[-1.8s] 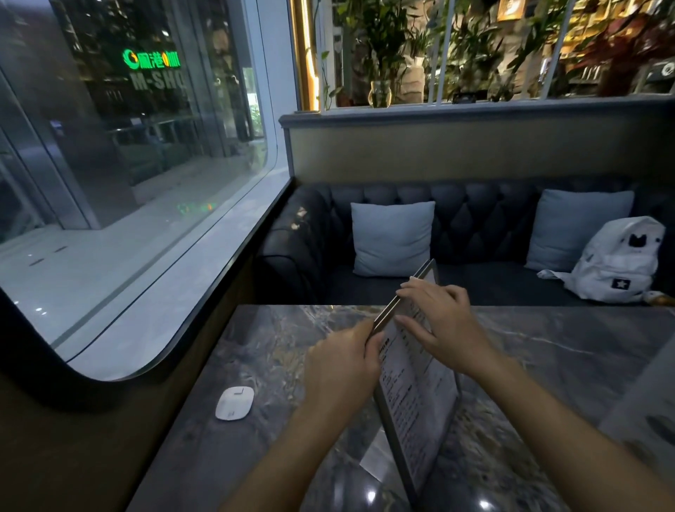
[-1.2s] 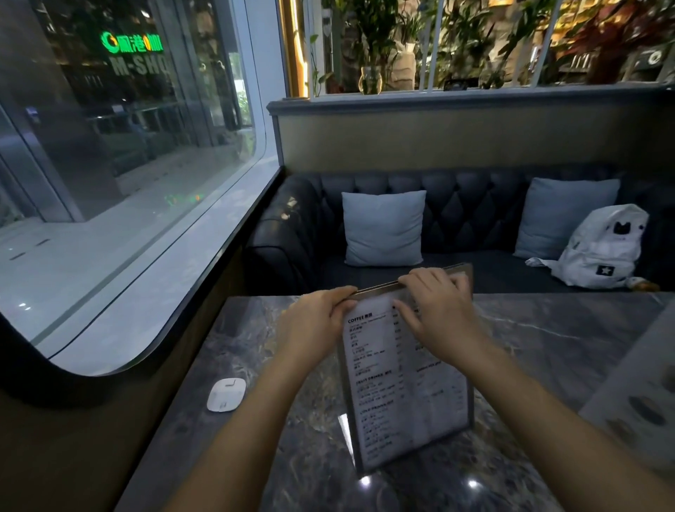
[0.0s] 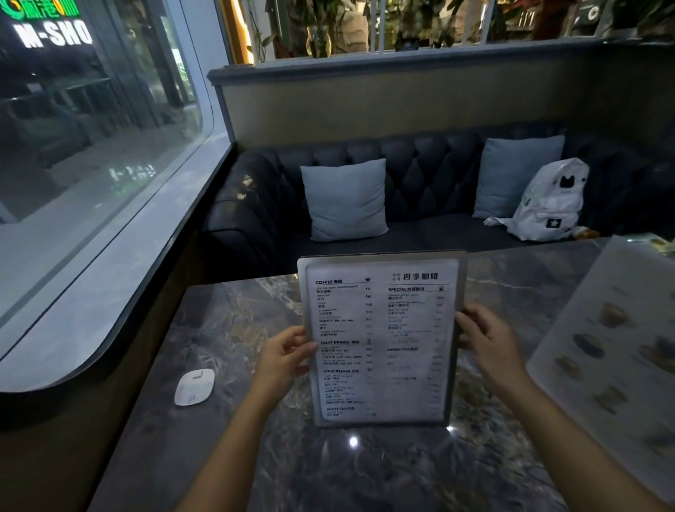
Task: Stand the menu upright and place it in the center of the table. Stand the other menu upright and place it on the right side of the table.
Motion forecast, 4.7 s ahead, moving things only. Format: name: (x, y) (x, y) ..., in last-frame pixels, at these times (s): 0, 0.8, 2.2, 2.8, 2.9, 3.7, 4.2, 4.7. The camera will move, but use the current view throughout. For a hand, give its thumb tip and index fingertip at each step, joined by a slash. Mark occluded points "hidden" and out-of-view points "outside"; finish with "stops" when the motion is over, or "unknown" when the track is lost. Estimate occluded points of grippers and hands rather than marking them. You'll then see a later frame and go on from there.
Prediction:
gray-framed text menu stand: (382, 343) (379, 346) (370, 335) stops
acrylic drink picture menu stand: (617, 354) (617, 354) outside outside outside (642, 374) (618, 365) (610, 373)
left hand: (316, 345)/(319, 335) (310, 284)/(304, 267) (654, 291)/(664, 255) outside/(638, 232) (642, 286)/(586, 236) (579, 364)/(595, 351) (560, 368)/(578, 374) (540, 296)/(517, 280)
right hand: (453, 311)/(444, 311) (508, 312)/(507, 303) outside outside outside outside (662, 389)/outside outside

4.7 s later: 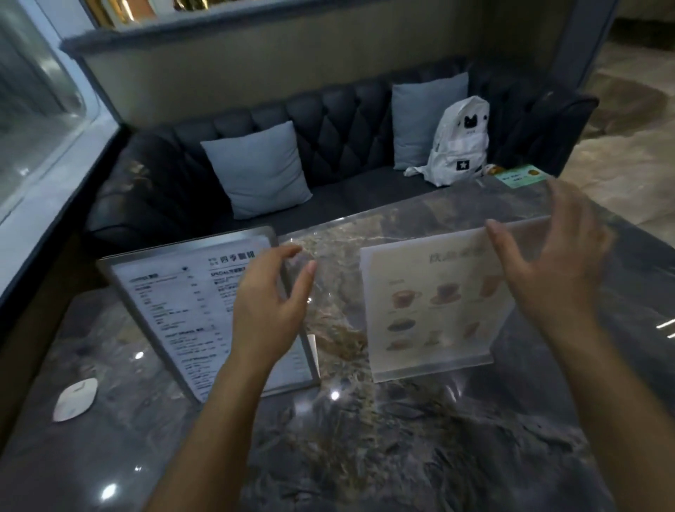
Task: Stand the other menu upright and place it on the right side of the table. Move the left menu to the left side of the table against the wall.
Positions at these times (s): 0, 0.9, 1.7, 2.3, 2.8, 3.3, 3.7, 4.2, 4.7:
gray-framed text menu stand: (213, 322) (221, 327) (240, 320) (166, 364) outside outside outside outside outside
left hand: (312, 263)/(304, 249) (138, 280)/(117, 245) (162, 343)/(163, 337) (74, 415)/(75, 411) outside outside outside outside outside
right hand: (492, 219)/(544, 178) (244, 251)/(256, 220) (298, 299)/(289, 308) (220, 321)/(217, 334) (35, 430)/(33, 449) outside outside outside/(2, 496) outside

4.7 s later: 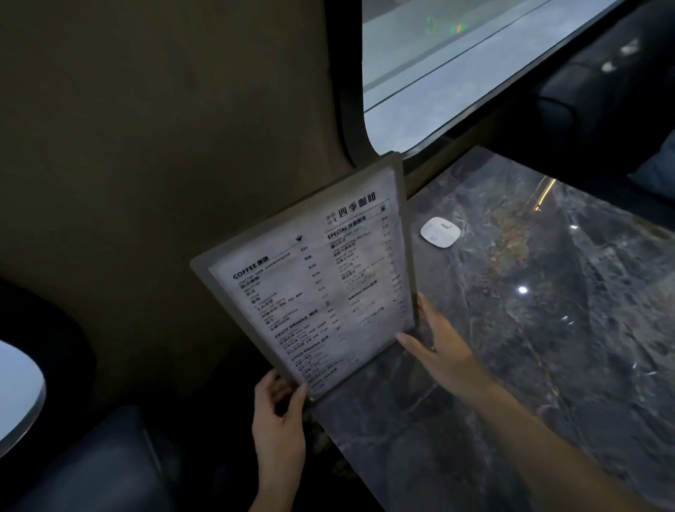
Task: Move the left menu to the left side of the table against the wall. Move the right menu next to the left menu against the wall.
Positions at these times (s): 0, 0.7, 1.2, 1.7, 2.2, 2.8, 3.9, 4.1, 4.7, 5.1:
gray-framed text menu stand: (327, 289) (323, 281) (304, 260) (288, 245) (279, 245) (272, 250) stops
left hand: (303, 381)/(280, 366) (299, 386)/(295, 373) (284, 366)/(281, 355) (275, 350)/(268, 347) (274, 349)/(268, 367) (429, 340)/(412, 328) outside outside outside (608, 387)/(608, 400)
right hand: (393, 330)/(405, 284) (384, 343)/(408, 286) (361, 322)/(384, 269) (344, 304)/(365, 251) (365, 314)/(371, 281) (499, 369)/(510, 333) outside outside outside outside

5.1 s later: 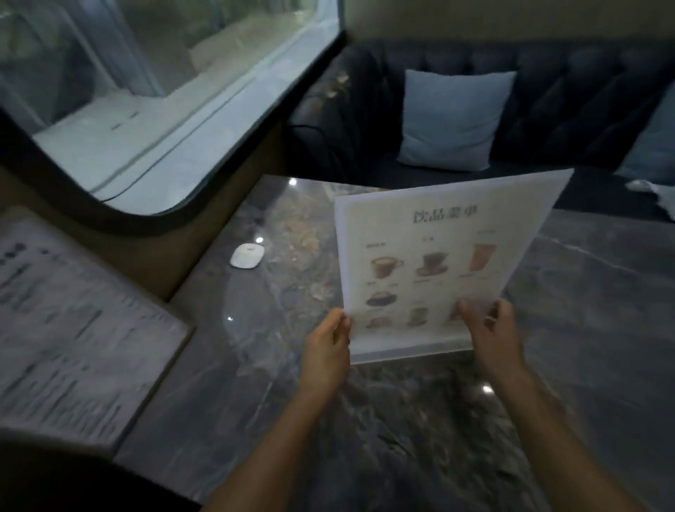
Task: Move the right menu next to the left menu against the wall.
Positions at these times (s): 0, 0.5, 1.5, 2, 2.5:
acrylic drink picture menu stand: (430, 272) (241, 238) (175, 205) (159, 205) (143, 210)
left hand: (347, 317)/(355, 326) (196, 298)/(209, 306) (195, 268)/(148, 262) (202, 266)/(141, 274) (200, 264)/(140, 272)
right hand: (459, 301)/(473, 296) (292, 254)/(309, 248) (208, 209)/(220, 205) (194, 202)/(206, 208) (188, 209)/(203, 210)

